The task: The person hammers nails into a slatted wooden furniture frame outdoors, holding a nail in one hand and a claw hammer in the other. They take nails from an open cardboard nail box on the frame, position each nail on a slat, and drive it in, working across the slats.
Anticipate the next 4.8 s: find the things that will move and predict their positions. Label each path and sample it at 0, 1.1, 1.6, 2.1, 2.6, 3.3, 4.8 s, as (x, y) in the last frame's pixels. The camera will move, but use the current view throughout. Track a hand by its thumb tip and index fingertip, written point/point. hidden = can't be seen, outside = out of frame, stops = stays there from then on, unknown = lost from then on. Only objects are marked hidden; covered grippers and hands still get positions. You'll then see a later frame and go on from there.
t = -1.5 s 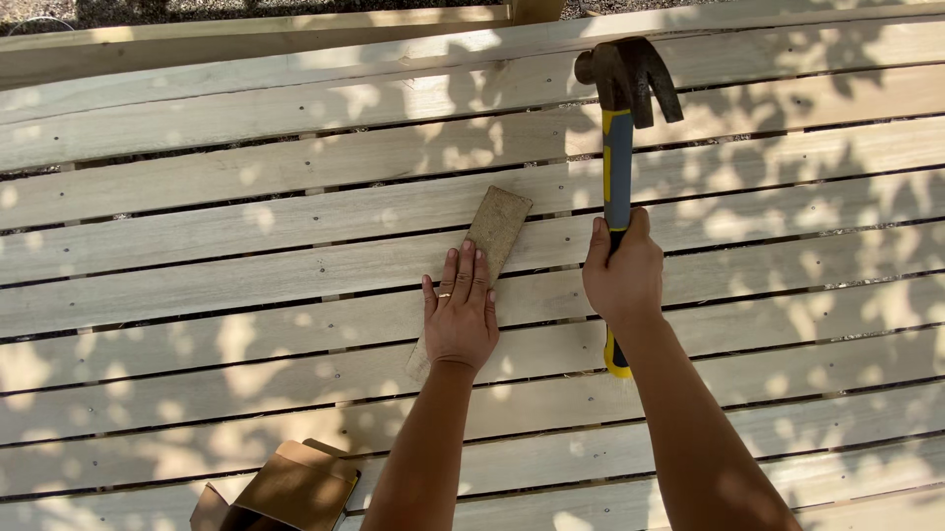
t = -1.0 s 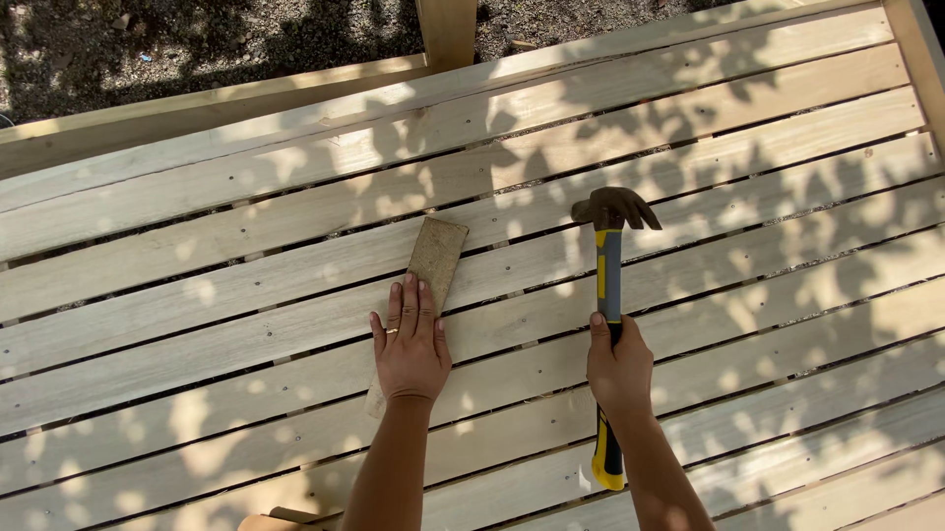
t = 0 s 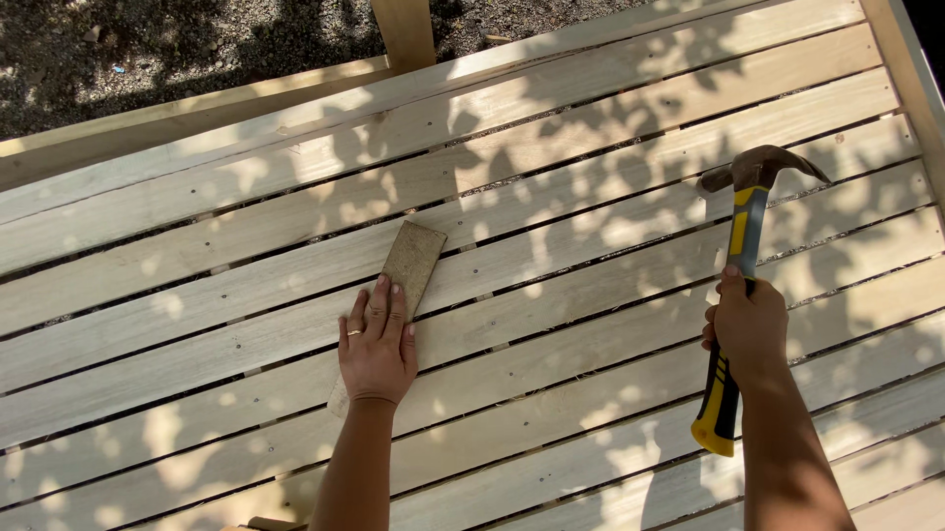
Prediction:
claw hammer with yellow and gray handle: (741, 258) (645, 377) (873, 333) (915, 222) (911, 224) outside (875, 128)
short flat wooden block: (394, 302) (384, 283) (667, 269) (695, 251) (684, 247) (689, 245) (706, 236)
left hand: (409, 320)/(401, 282) (410, 297)/(400, 255) (689, 289)/(679, 242) (712, 273)/(705, 221) (700, 272)/(694, 225) (708, 270)/(699, 222) (725, 257)/(715, 211)
right hand: (728, 265)/(719, 292) (625, 397)/(621, 413) (851, 341)/(832, 357) (900, 227)/(898, 247) (895, 234)/(899, 249) outside/(938, 227) (862, 130)/(859, 150)

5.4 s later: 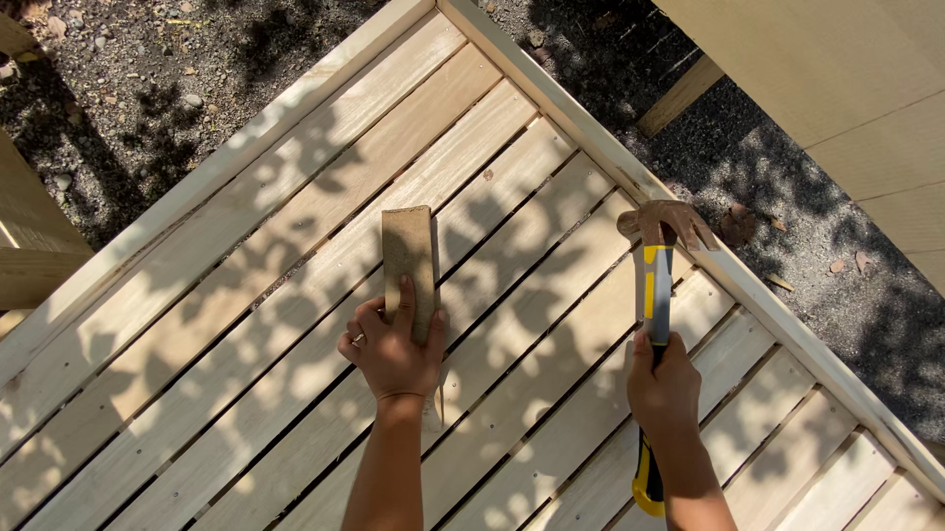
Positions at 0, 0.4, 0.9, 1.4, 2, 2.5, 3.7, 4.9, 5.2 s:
claw hammer with yellow and gray handle: (657, 319) (680, 401) (753, 503) outside outside outside outside outside outside
short flat wooden block: (412, 302) (408, 303) (439, 343) (610, 514) outside outside outside outside outside
left hand: (440, 315)/(408, 285) (443, 320)/(403, 277) (463, 357)/(444, 303) outside/(621, 493) outside outside outside outside outside
right hand: (645, 327)/(648, 342) (661, 408)/(661, 429) (732, 520)/outside outside outside outside outside outside outside

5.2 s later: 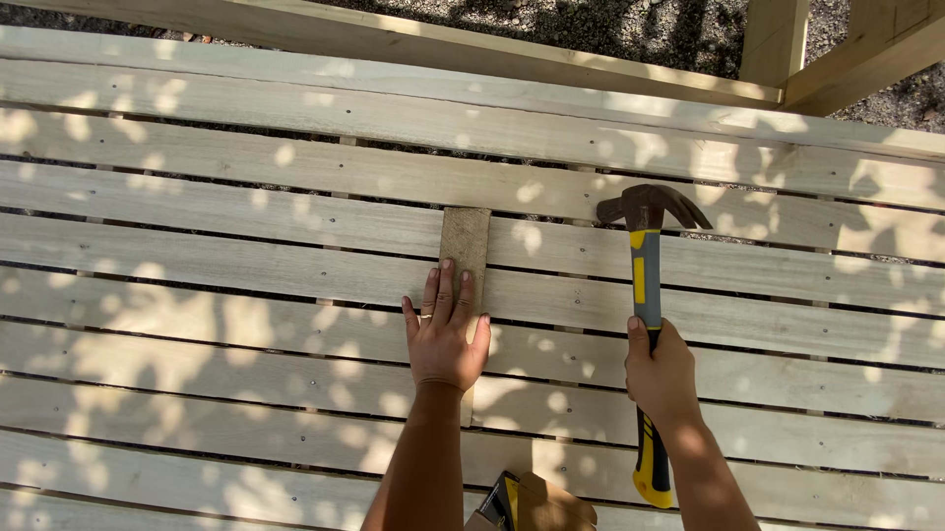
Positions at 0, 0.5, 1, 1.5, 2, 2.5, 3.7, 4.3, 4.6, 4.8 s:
claw hammer with yellow and gray handle: (647, 307) (666, 450) (635, 484) outside outside outside outside outside outside outside
short flat wooden block: (459, 302) (449, 298) (420, 408) (456, 468) (500, 481) (451, 514) outside outside outside outside
open cardboard nail box: (532, 507) (532, 507) (532, 507) (546, 511) (724, 530) (732, 511) stops
left hand: (486, 316)/(469, 271) (475, 319)/(462, 267) (447, 426)/(430, 375) (519, 519)/(484, 448) outside/(618, 475) outside outside outside outside outside
right hand: (633, 319)/(636, 349) (645, 466)/(650, 471) (628, 506)/(643, 514) outside outside outside outside outside outside outside

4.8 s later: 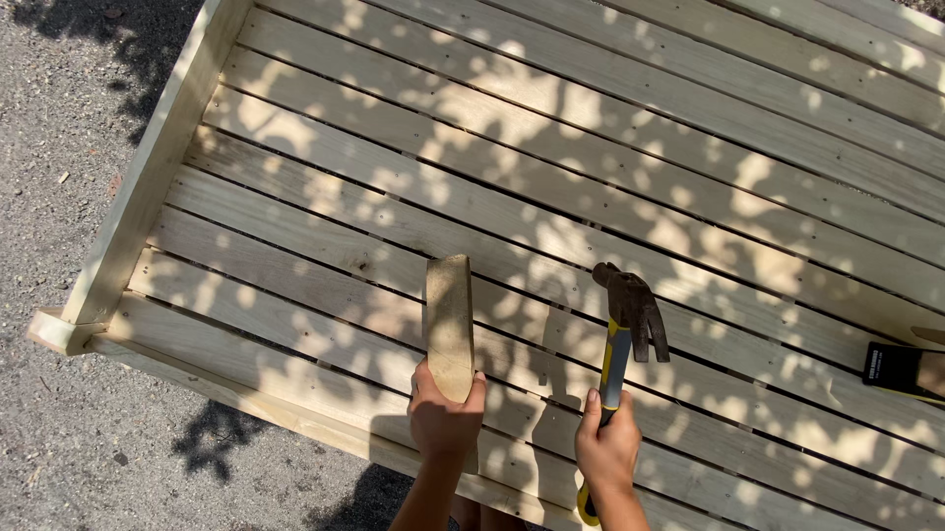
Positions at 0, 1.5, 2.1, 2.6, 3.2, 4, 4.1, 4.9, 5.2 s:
claw hammer with yellow and gray handle: (611, 383) (669, 241) (624, 251) (449, 267) (447, 212) (437, 302) (453, 246) (468, 188) (499, 123)
short flat wooden block: (450, 357) (536, 251) (516, 251) (337, 235) (355, 208) (336, 243) (354, 205) (375, 161) (390, 128)
left hand: (479, 370)/(436, 353) (551, 278)/(510, 233) (525, 274)/(487, 229) (344, 253)/(301, 215) (351, 228)/(317, 186) (334, 258)/(297, 217) (351, 221)/(315, 179) (375, 170)/(340, 133) (389, 142)/(360, 114)
right hand: (594, 387)/(602, 399) (659, 258)/(659, 283) (607, 261)/(603, 285) (427, 275)/(436, 279) (436, 213)/(447, 234) (425, 310)/(437, 326) (437, 257)/(443, 279) (454, 200)/(471, 219) (477, 142)/(483, 169)

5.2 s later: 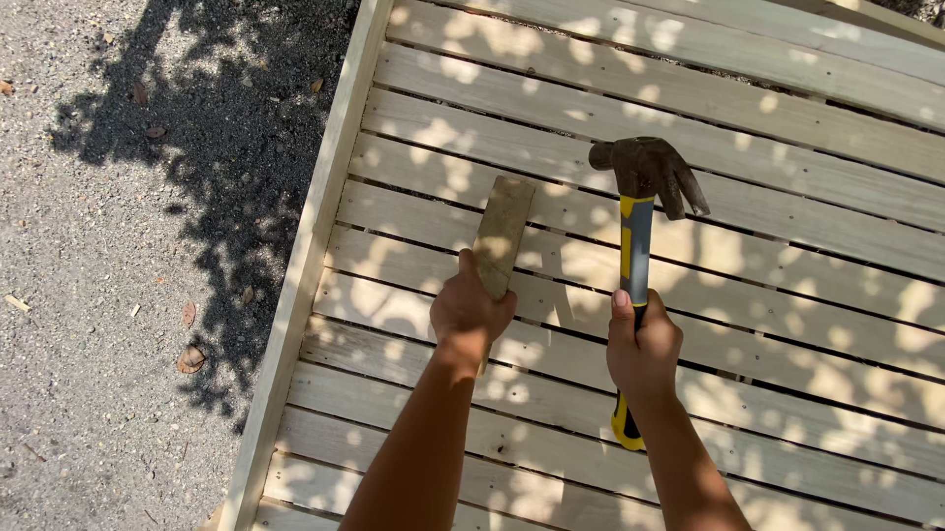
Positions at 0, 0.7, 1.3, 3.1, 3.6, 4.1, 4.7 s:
claw hammer with yellow and gray handle: (633, 277) (605, 244) (687, 86) hidden hidden outside (150, 439)
short flat wooden block: (493, 265) (494, 262) (512, 176) (440, 448) outside outside outside
left hand: (508, 302)/(468, 265) (509, 300)/(461, 253) (533, 202)/(482, 150) (455, 474)/(397, 411) unknown
right hand: (614, 305)/(615, 323) (593, 252)/(602, 268) (671, 107)/(675, 126) unknown

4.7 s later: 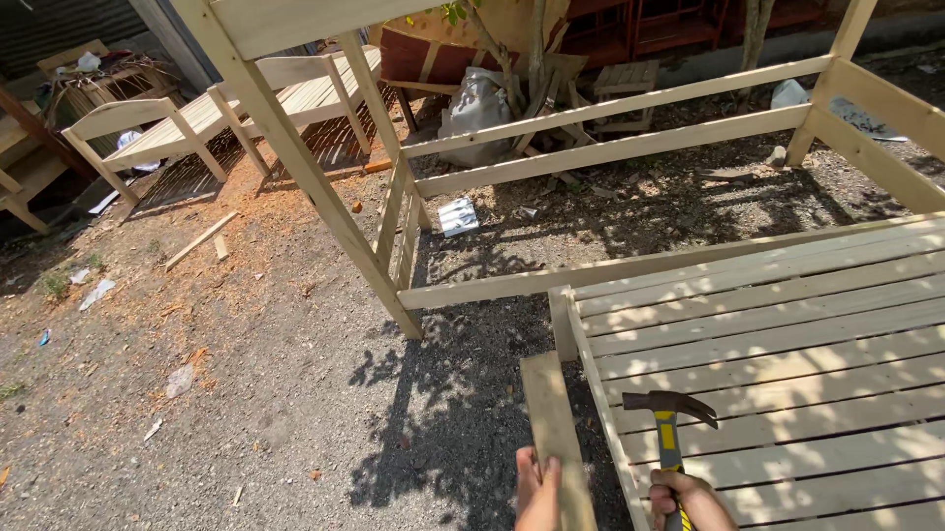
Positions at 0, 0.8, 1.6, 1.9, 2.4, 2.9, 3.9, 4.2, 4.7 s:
claw hammer with yellow and gray handle: (670, 454) (659, 341) (654, 346) (671, 361) (668, 363) (668, 382) (671, 370) (642, 349) (645, 331)
short flat wooden block: (557, 440) (574, 305) (612, 314) (612, 311) (608, 321) (608, 311) stops
left hand: (561, 428)/(548, 425) (585, 291)/(584, 280) (621, 316)/(620, 299) (622, 317)/(620, 299) (617, 326)/(614, 307) (609, 311)/(612, 297) stops
right hand: (635, 464)/(638, 466) (633, 351)/(637, 352) (631, 342)/(622, 355) (632, 371)/(637, 376) (640, 381)/(647, 378) (635, 378)/(646, 384) (641, 364)/(651, 376) (638, 355)/(643, 376) (641, 335)/(644, 356)

